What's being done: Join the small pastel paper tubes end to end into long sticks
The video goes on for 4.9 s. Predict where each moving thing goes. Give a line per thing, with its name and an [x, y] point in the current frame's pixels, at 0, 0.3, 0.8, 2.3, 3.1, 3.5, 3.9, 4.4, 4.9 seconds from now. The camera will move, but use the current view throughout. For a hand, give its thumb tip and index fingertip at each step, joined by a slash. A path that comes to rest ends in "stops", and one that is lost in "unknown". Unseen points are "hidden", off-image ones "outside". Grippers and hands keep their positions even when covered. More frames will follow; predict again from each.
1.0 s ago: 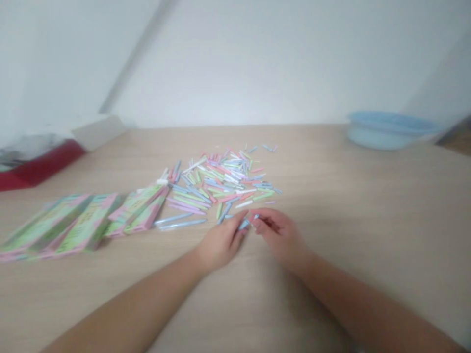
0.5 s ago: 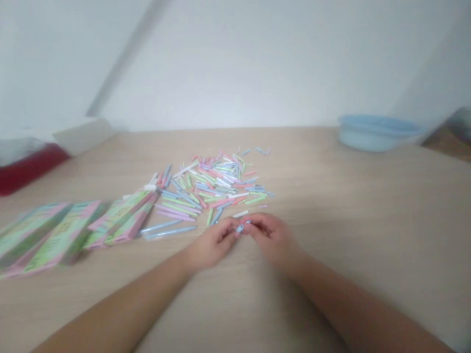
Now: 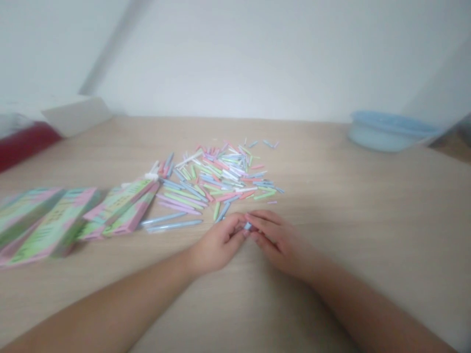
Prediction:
light blue pen barrel: [247, 227] [241, 224] hidden hidden [231, 241] [231, 245] [232, 249] [233, 256] [249, 264]
light blue pen grip tube: hidden hidden [242, 233] [252, 219] [259, 218] [263, 218] [264, 218] [275, 214] [265, 209]
left hand: [249, 230]/[255, 225] [245, 229]/[247, 234] [234, 220]/[226, 240] [243, 247]/[229, 266] [234, 228]/[232, 251] [241, 235]/[236, 257] [238, 232]/[236, 255] [229, 253]/[251, 269] [254, 270]/[256, 271]
right hand: [255, 237]/[241, 219] [260, 230]/[256, 203] [256, 227]/[250, 213] [259, 226]/[253, 221] [258, 225]/[256, 226] [260, 226]/[258, 230] [260, 224]/[258, 229] [267, 218]/[267, 225] [272, 218]/[271, 236]

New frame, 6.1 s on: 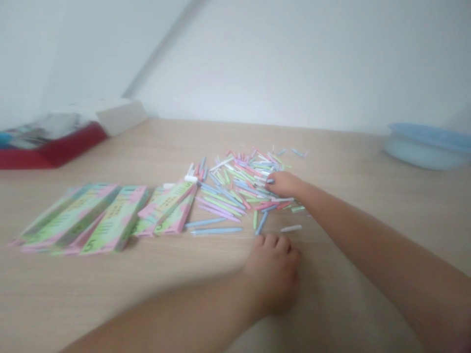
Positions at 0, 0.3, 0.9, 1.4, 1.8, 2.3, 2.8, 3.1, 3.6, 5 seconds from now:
light blue pen barrel: hidden hidden hidden hidden [289, 261] [291, 262] [294, 264] [295, 266] [300, 270] [303, 271]
light blue pen grip tube: [270, 180] hidden hidden hidden [346, 223] [342, 269] [393, 255] [353, 260] [347, 256] [346, 265]
thin white pen refill: hidden hidden hidden hidden [317, 222] [326, 261] [282, 246] [267, 240] [274, 254] [276, 251]
left hand: [299, 274]/[294, 261] [301, 274]/[295, 261] [301, 271]/[295, 262] [301, 272]/[295, 261] [303, 263]/[295, 236] [298, 266]/[296, 272] [298, 254]/[296, 255] [298, 242]/[288, 243] [302, 253]/[292, 255] [307, 253]/[301, 255]
right hand: [265, 187]/[266, 181] [264, 189]/[264, 183] [260, 189]/[260, 183] [262, 180]/[265, 176] [315, 211]/[314, 223] [314, 259]/[313, 274] [356, 230]/[349, 241] [320, 243]/[310, 251] [317, 242]/[302, 245] [312, 249]/[297, 252]

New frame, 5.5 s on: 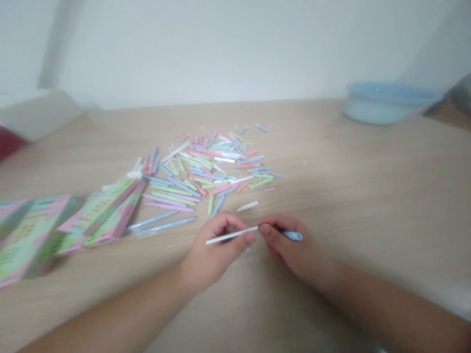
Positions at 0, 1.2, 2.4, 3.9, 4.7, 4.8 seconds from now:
light blue pen barrel: hidden [230, 213] [233, 229] [236, 229] [240, 230] [240, 230]
light blue pen grip tube: [292, 236] [319, 223] [291, 245] [264, 227] [258, 229] [258, 229]
thin white pen refill: [232, 235] [260, 208] [251, 229] [252, 228] hidden hidden
left hand: [254, 234]/[242, 232] [232, 216]/[235, 215] [244, 230]/[232, 241] [244, 231]/[234, 239] [243, 234]/[247, 235] [244, 235]/[247, 235]
right hand: [259, 224]/[256, 232] [287, 205]/[283, 211] [262, 234]/[251, 229] [272, 231]/[259, 228] [267, 233]/[264, 235] [266, 233]/[264, 235]

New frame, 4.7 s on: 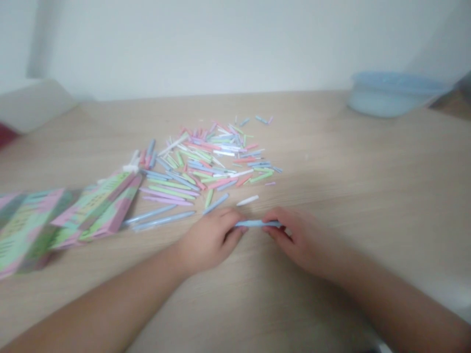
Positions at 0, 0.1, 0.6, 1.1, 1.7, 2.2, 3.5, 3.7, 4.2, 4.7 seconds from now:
right hand: [267, 228]/[265, 230] [267, 228]/[264, 230] [266, 232]/[267, 230] [270, 226]/[267, 226] [270, 226]/[274, 236] [267, 232]/[264, 237] [258, 234]/[266, 242] stops

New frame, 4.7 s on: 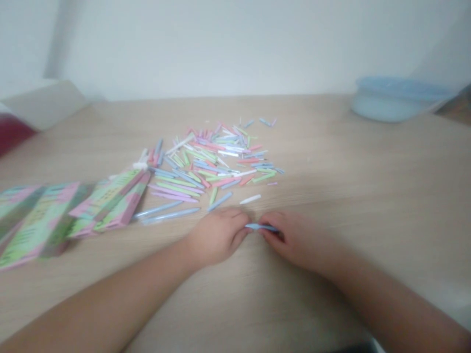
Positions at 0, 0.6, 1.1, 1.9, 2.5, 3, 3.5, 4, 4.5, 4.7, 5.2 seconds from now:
light blue pen barrel: [249, 226] [215, 238] [173, 205] [167, 206] stops
light blue pen grip tube: [265, 227] [234, 231] [189, 203] stops
long blue tube: [220, 201] [220, 201] [220, 201] hidden hidden [205, 219] [219, 209] stops
short green tube: [213, 195] [213, 195] [213, 195] [226, 195] [231, 197] [231, 197] [231, 197] [231, 197] hidden hidden hidden
left hand: [250, 230]/[244, 233] [211, 243]/[207, 243] [175, 210]/[177, 203] [238, 212]/[233, 212] [245, 223]/[239, 223] [258, 236]/[262, 217] [251, 236]/[244, 240] [247, 229]/[241, 232] [248, 226]/[246, 222] [250, 226]/[247, 222] [254, 224]/[248, 220]
right hand: [262, 231]/[266, 236] [265, 223]/[260, 198] [264, 224]/[257, 200] [258, 202]/[250, 190] [226, 180]/[229, 183] [259, 223]/[260, 227] [280, 178]/[284, 169] [238, 177]/[237, 164] [210, 171]/[205, 159] [197, 170]/[192, 162] [194, 166]/[191, 166]

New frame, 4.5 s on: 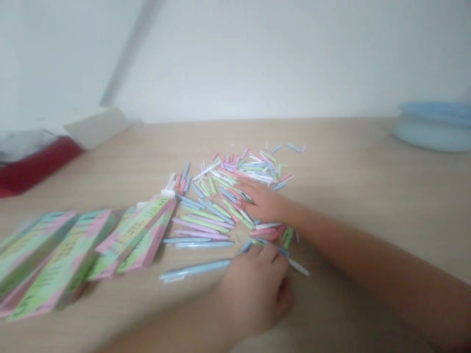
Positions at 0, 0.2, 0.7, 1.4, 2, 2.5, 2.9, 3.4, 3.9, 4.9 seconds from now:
left hand: [286, 285]/[282, 277] [289, 287]/[283, 278] [295, 285]/[285, 274] [299, 284]/[288, 272] [302, 283]/[290, 267] [303, 284]/[291, 271] [302, 284]/[290, 271] [304, 285]/[291, 271] stops
right hand: [238, 204]/[232, 189] [224, 201]/[218, 190] [221, 196]/[217, 195] [220, 205]/[216, 201] [208, 185]/[210, 179] [230, 184]/[228, 186] [235, 189]/[237, 192] [227, 177]/[222, 179] [230, 180]/[227, 183] [233, 175]/[235, 174]

